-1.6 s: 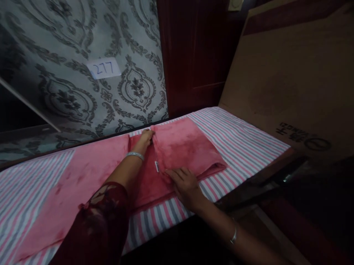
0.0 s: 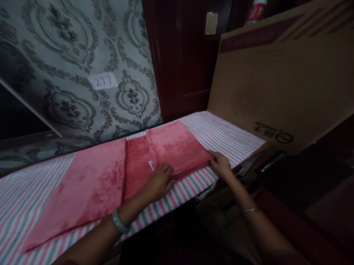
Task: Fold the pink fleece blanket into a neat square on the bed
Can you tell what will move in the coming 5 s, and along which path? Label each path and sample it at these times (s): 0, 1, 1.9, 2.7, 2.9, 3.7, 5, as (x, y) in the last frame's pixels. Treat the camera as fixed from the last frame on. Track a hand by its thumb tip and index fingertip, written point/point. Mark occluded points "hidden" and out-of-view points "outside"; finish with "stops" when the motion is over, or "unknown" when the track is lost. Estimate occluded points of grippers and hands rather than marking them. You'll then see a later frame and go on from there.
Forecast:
pink fleece blanket: (137, 165) (132, 159) (141, 174) (141, 176) (143, 174) (144, 176) (138, 168)
left hand: (174, 179)/(175, 174) (152, 138)/(144, 131) (151, 143)/(142, 135) (146, 142)/(142, 136) (153, 133)/(151, 124) (159, 132)/(154, 129) (174, 154)/(168, 143)
right hand: (212, 160)/(205, 150) (192, 162)/(190, 151) (167, 177)/(158, 171) (156, 180)/(154, 178) (154, 164)/(154, 152) unknown

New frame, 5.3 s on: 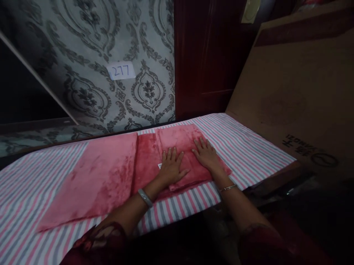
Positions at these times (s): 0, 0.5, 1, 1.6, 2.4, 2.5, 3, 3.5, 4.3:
pink fleece blanket: (146, 163) (146, 163) (146, 163) (147, 176) (143, 177) (144, 176) (144, 176) (144, 176) (141, 179)
left hand: (189, 170)/(183, 153) (162, 180)/(158, 160) (127, 208)/(129, 184) (123, 207)/(131, 190) (128, 199)/(122, 180) (130, 202)/(125, 182) (127, 200)/(120, 183) (98, 207)/(100, 196) (48, 215)/(45, 207)
right hand: (193, 150)/(195, 140) (193, 151)/(195, 142) (188, 147)/(190, 139) (131, 151)/(134, 142) (120, 150)/(125, 138) (121, 153)/(127, 142) (119, 156)/(124, 148) (119, 175)/(122, 161) (90, 223)/(88, 200)

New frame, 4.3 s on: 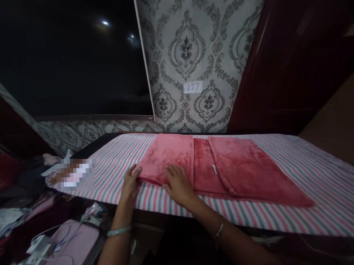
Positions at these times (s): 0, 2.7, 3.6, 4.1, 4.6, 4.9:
pink fleece blanket: (204, 166) (249, 167) (240, 173) (247, 155) (206, 152) (203, 140)
right hand: (164, 184)/(163, 168) (307, 180)/(301, 179) (291, 183)/(293, 180) unknown

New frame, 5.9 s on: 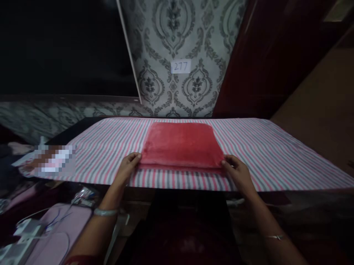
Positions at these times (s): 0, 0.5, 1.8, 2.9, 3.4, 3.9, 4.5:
left hand: (144, 155)/(142, 160) (140, 155)/(140, 162) (178, 112)/(177, 112) (159, 119)/(160, 118) (154, 120)/(156, 119) (149, 120)/(152, 118) (149, 120)/(152, 118)
right hand: (221, 161)/(222, 159) (219, 162)/(220, 156) (196, 114)/(198, 112) (208, 118)/(203, 117) (211, 122)/(206, 119) stops

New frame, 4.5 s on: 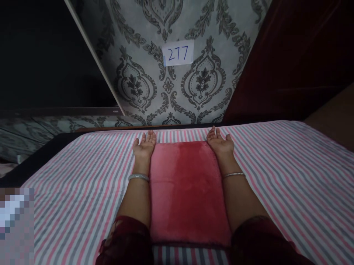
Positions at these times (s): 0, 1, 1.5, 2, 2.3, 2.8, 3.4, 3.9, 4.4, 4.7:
left hand: (138, 139)/(142, 133) (165, 137)/(167, 131) (163, 141)/(168, 136) (138, 140)/(144, 136) (138, 143)/(143, 137) (144, 140)/(146, 135) (145, 142)/(149, 137) (146, 142)/(148, 138) (137, 145)/(145, 139) (133, 147)/(139, 139)
right hand: (227, 136)/(220, 129) (198, 131)/(193, 129) (201, 136)/(193, 134) (235, 135)/(223, 130) (234, 136)/(219, 131) (222, 131)/(214, 129) (186, 136)/(179, 133) (219, 132)/(209, 129) (235, 137)/(217, 131) (235, 139)/(219, 133)

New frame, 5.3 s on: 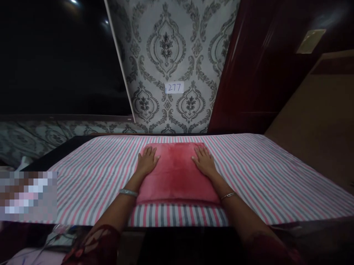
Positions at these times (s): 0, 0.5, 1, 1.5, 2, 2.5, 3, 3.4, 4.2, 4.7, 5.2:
left hand: (154, 152)/(155, 149) (155, 155)/(157, 155) (161, 187)/(159, 173) (179, 215)/(184, 194) (152, 194)/(151, 178) (151, 168)/(150, 157) (158, 147)/(156, 145) (158, 147)/(154, 142) (171, 185)/(170, 168) (174, 207)/(179, 189) (149, 198)/(150, 183)
right hand: (191, 156)/(194, 148) (195, 162)/(197, 153) (201, 188)/(202, 172) (189, 209)/(184, 190) (205, 197)/(202, 181) (207, 164)/(207, 153) (191, 146)/(192, 147) (192, 146)/(192, 146) (188, 182)/(188, 168) (191, 202)/(185, 186) (203, 206)/(197, 190)

